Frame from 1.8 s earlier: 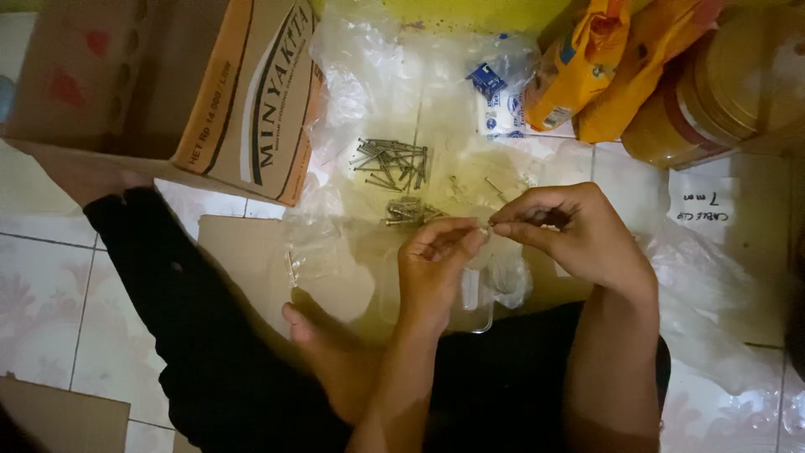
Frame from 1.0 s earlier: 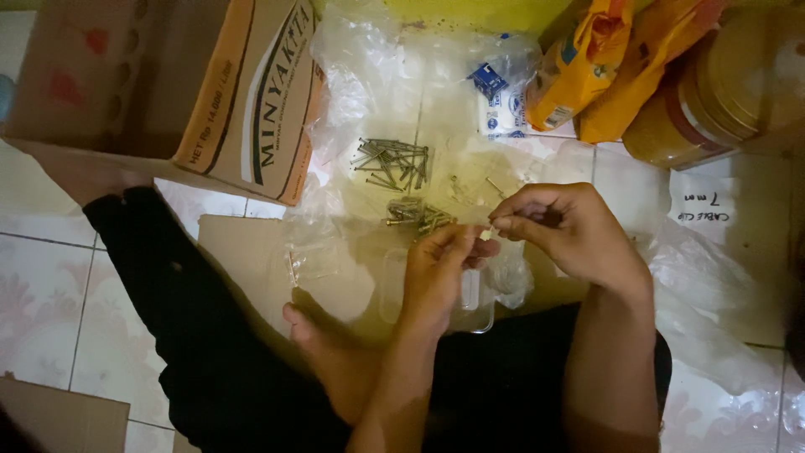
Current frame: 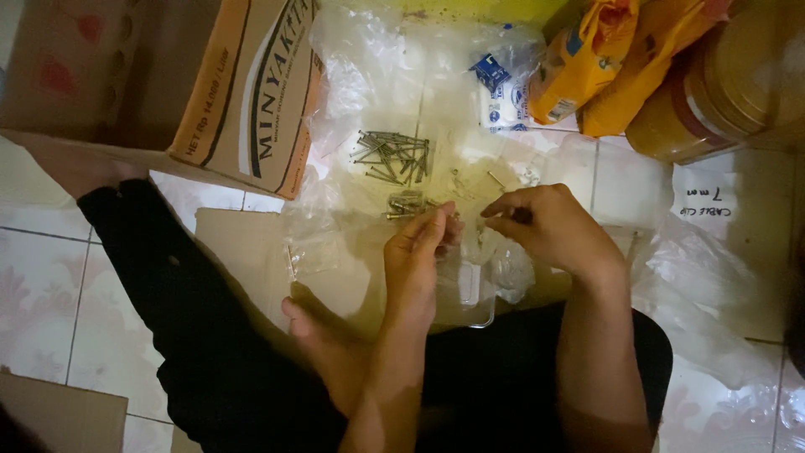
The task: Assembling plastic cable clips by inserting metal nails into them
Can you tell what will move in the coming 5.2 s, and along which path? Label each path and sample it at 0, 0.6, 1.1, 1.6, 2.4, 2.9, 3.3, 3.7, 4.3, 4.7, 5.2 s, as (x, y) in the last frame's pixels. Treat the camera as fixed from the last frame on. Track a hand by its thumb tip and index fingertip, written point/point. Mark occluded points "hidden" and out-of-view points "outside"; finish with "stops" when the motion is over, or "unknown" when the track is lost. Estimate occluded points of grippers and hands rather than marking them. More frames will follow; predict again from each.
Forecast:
left hand: (440, 215)/(450, 207) (481, 232)/(472, 220) (478, 218)/(463, 210) (489, 225)/(474, 201) (494, 230)/(470, 213) (492, 237)/(465, 222) (482, 227)/(476, 222) (461, 227)/(458, 222) (482, 248)/(478, 239) (489, 262)/(471, 248) (488, 259)/(466, 243)
right hand: (494, 225)/(487, 220) (489, 234)/(484, 220) (488, 236)/(480, 217) (490, 218)/(486, 210) (499, 228)/(497, 212) (494, 222)/(490, 215) (486, 223)/(485, 219) (495, 216)/(500, 215) (490, 220)/(483, 210) (487, 189)/(480, 174) (470, 189)/(467, 183)

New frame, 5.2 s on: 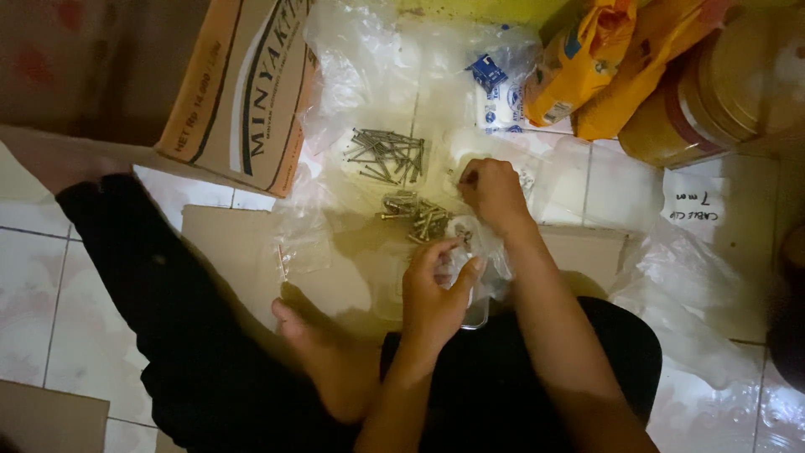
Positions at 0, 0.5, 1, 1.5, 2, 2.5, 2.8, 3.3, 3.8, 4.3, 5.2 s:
small white cable clip: hidden hidden hidden hidden hidden (473, 227) (475, 235) (477, 235) (477, 248) stops
left hand: (483, 261)/(461, 244) (480, 265)/(460, 247) (476, 268)/(453, 242) (475, 270)/(449, 245) (473, 266)/(445, 244) (473, 232)/(465, 221) (458, 230)/(453, 223) (472, 245)/(463, 241) (483, 254)/(463, 234) (472, 252)/(452, 236) (476, 249)/(457, 231)
right hand: (463, 189)/(460, 183) (459, 190)/(460, 174) (463, 190)/(464, 181) (467, 185)/(460, 182) (479, 181)/(476, 183) (481, 229)/(477, 224) (483, 235)/(478, 230) (485, 237)/(479, 230) (493, 255)/(487, 243) (493, 252)/(488, 242) (496, 249)/(489, 237)

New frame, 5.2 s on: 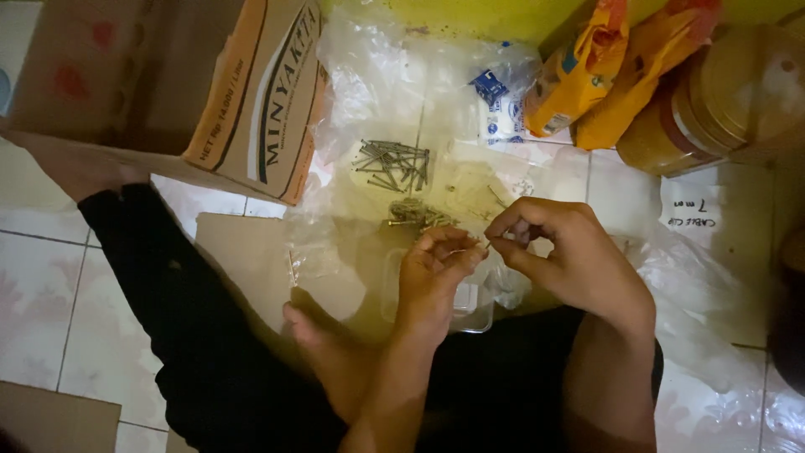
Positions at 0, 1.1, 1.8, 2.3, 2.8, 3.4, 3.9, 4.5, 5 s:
small white cable clip: hidden hidden (482, 232) (484, 234) (489, 244) stops
left hand: (481, 251)/(462, 234) (439, 225)/(435, 229) (493, 251)/(477, 242) (478, 245)/(477, 240) (498, 254)/(490, 241) (492, 253)/(471, 233) (494, 253)/(483, 243) (489, 256)/(481, 248) (486, 255)/(480, 244)
right hand: (500, 249)/(493, 237) (487, 245)/(482, 242) (480, 246)/(482, 228) (491, 247)/(493, 222) (496, 236)/(499, 218) (498, 240)/(503, 221) (503, 237)/(508, 219) (501, 240)/(503, 220) (497, 240)/(501, 216)

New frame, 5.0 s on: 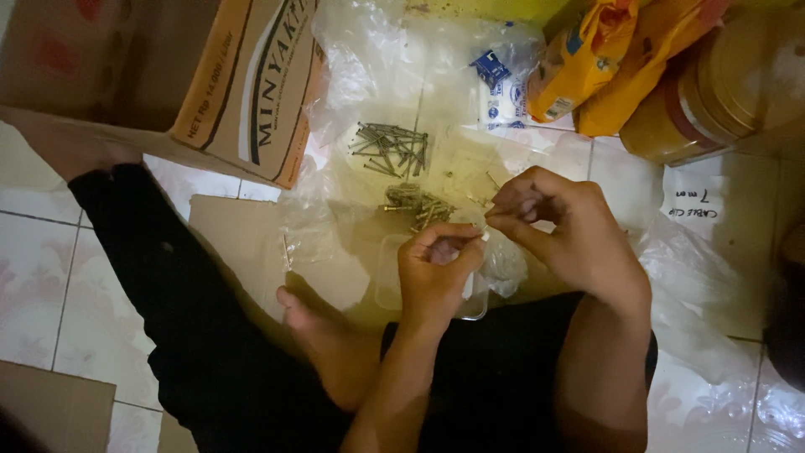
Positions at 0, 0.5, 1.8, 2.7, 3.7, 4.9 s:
small white cable clip: (485, 235) (489, 235) (468, 230) hidden hidden hidden
left hand: (482, 243)/(476, 232) (487, 242)/(472, 221) (469, 242)/(461, 229) (482, 234)/(469, 220) (481, 240)/(465, 222) (486, 278)/(471, 263)
right hand: (492, 227)/(497, 202) (502, 225)/(507, 205) (499, 219)/(505, 192) (490, 228)/(491, 212) (496, 236)/(494, 216) (493, 201)/(491, 186)

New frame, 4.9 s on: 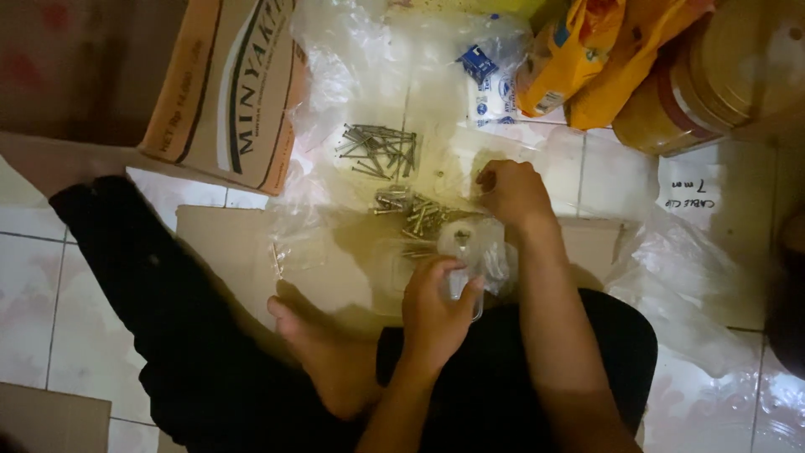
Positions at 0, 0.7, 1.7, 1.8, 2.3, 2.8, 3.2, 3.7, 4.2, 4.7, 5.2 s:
small white cable clip: hidden hidden (430, 224) (426, 233) (474, 242) (491, 258) (485, 266) (469, 260) (474, 240) (465, 225) (470, 222)
left hand: (479, 280)/(463, 265) (460, 280)/(449, 268) (436, 242)/(428, 232) (434, 245)/(429, 234) (468, 253)/(466, 237) (486, 271)/(482, 253) (475, 270)/(474, 259) (469, 264)/(464, 255) (475, 246)/(463, 236) (463, 237)/(453, 221) (467, 228)/(460, 216)
right hand: (485, 198)/(482, 183) (469, 192)/(467, 181) (430, 231)/(431, 219) (432, 236)/(432, 227) (475, 252)/(480, 240) (490, 263)/(491, 258) (487, 275)/(497, 270) (481, 264)/(493, 251) (482, 249)/(484, 239) (477, 233)/(470, 229) (484, 225)/(474, 225)

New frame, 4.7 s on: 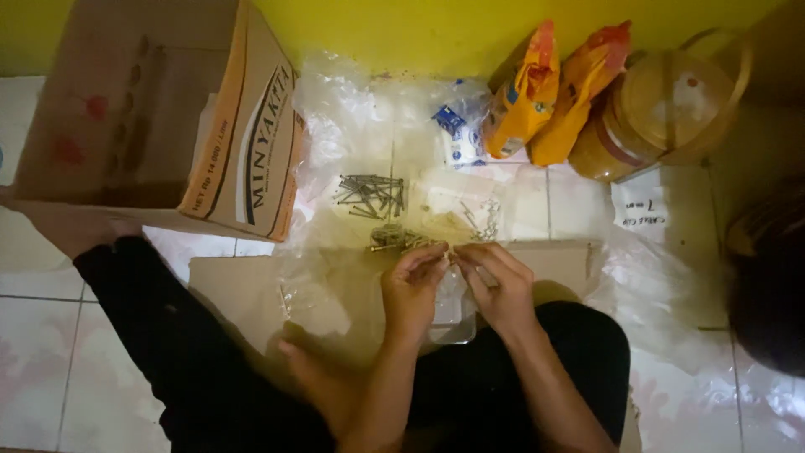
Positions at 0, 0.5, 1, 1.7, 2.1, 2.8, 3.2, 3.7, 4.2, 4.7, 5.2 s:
small white cable clip: (450, 252) (454, 248) (463, 251) (464, 261) (462, 260) (453, 265) hidden hidden hidden hidden hidden
left hand: (450, 263)/(440, 250) (452, 254)/(445, 245) (465, 256)/(455, 249) (463, 263)/(453, 256) (458, 266)/(452, 252) (442, 270)/(432, 257) (455, 283)/(450, 275) (456, 298)/(441, 282) (457, 300)/(444, 286) (453, 296)/(446, 286) (451, 290)/(446, 282)
right hand: (460, 257)/(454, 254) (466, 250)/(457, 250) (475, 254)/(468, 252) (475, 262)/(469, 262) (473, 267)/(471, 265) (463, 274)/(457, 267) (465, 303)/(461, 300) (470, 295)/(468, 289) (463, 276)/(460, 267) (485, 239)/(490, 234) (456, 222)/(453, 213)

